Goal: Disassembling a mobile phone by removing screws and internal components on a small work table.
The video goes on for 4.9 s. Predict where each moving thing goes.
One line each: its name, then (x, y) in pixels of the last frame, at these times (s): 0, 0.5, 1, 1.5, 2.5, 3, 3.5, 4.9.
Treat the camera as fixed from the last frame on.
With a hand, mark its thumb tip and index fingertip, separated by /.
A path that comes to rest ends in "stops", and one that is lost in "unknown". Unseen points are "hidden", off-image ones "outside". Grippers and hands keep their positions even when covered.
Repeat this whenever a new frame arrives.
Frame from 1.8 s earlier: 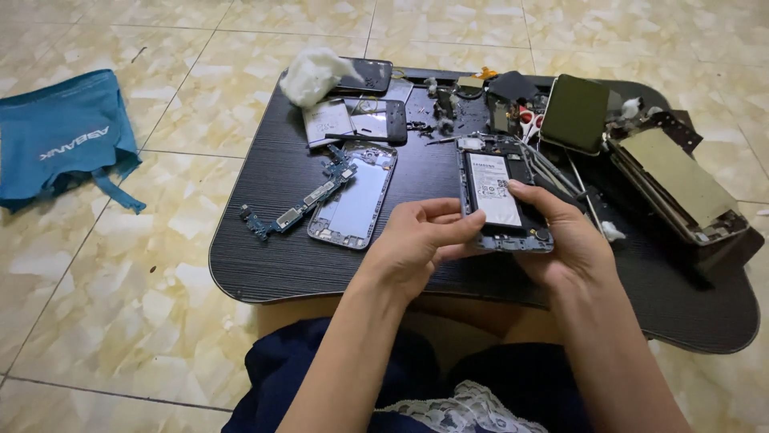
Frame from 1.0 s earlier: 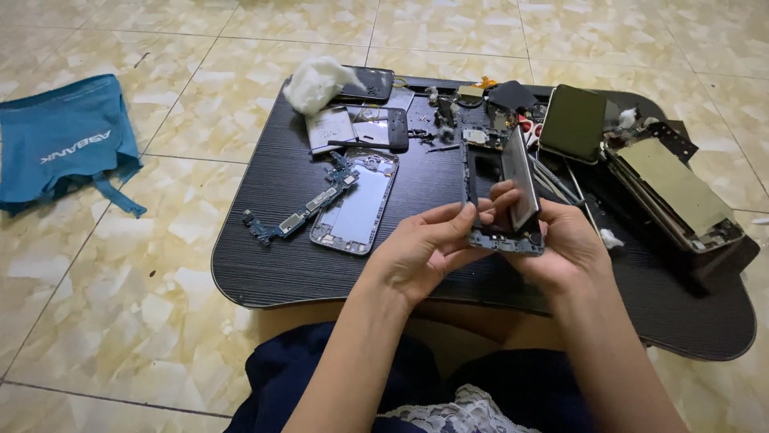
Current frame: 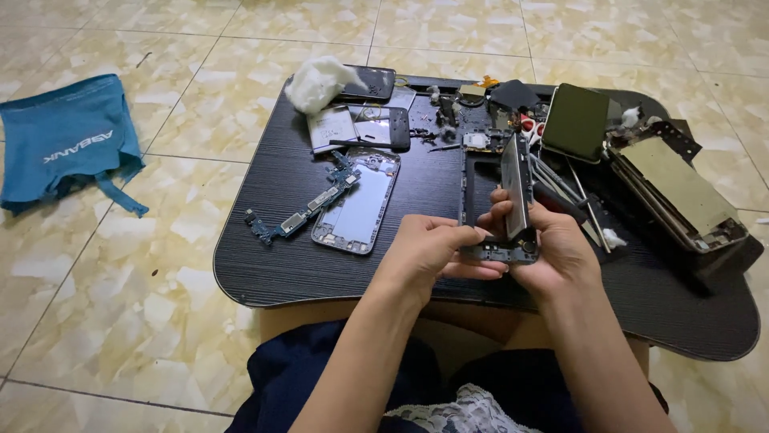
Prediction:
dark phone mid-frame: (499, 196) (506, 193) (508, 194) (487, 212) (493, 209) (485, 214) (469, 213) (465, 219)
white-labelled phone battery: (515, 186) (517, 190) (524, 194) (501, 221) (488, 211) (481, 222) (464, 223) (459, 222)
left hand: (478, 234)/(482, 236) (479, 235)/(476, 249) (489, 221)/(466, 228) (448, 187)/(445, 188) (472, 202)/(456, 184) (469, 199)/(452, 193) (458, 198)/(437, 192) (450, 207)/(422, 199)
right hand: (515, 199)/(511, 191) (522, 189)/(524, 190) (526, 194)/(529, 192) (507, 214)/(506, 207) (502, 200)/(504, 194) (485, 217)/(495, 206) (469, 242)/(479, 208) (475, 223)/(496, 218)

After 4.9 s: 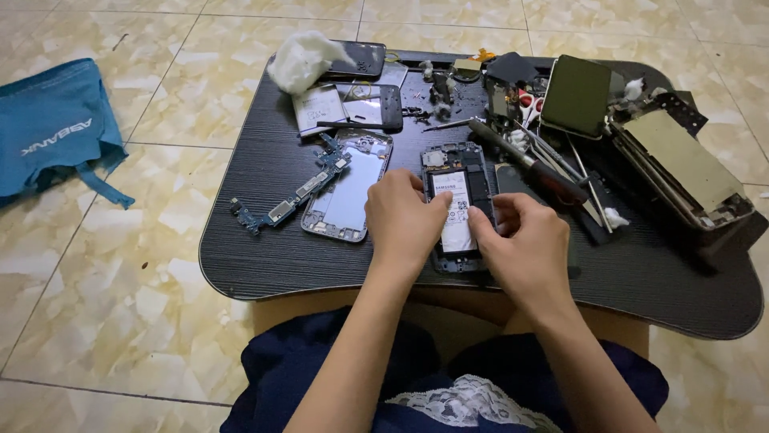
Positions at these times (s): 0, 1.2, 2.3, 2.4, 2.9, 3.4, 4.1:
left hand: (444, 196)/(415, 188) (437, 200)/(414, 189) (434, 180)/(445, 173) stops
right hand: (471, 212)/(493, 206) (470, 220)/(487, 208) (472, 168)/(457, 165) (471, 169)/(456, 165) (475, 168)/(458, 166) (481, 165)/(459, 160) (485, 165)/(462, 156)

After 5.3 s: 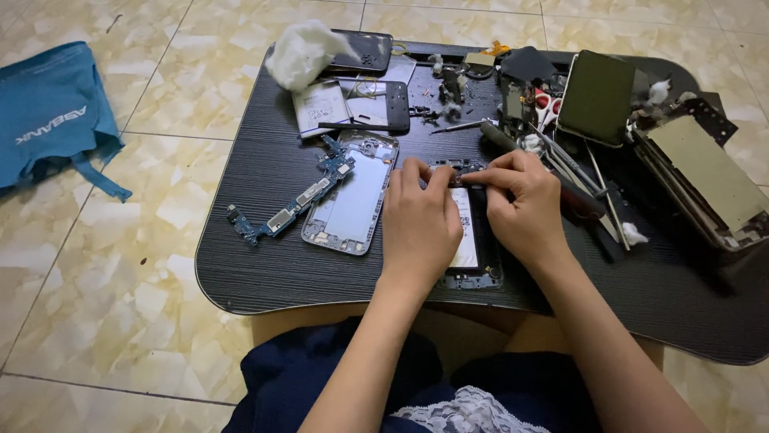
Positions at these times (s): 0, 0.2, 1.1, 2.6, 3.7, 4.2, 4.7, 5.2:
silver precision screwdriver: (573, 166) (573, 166) (573, 166) (562, 161) (531, 164) (526, 159) (510, 160) (515, 161)
right hand: (496, 181)/(464, 178) (495, 180)/(465, 177) (493, 180)/(464, 179) (581, 160)/(588, 153) (507, 149)/(529, 135) (518, 148)/(507, 156) (482, 156)/(485, 167) (489, 156)/(487, 167)

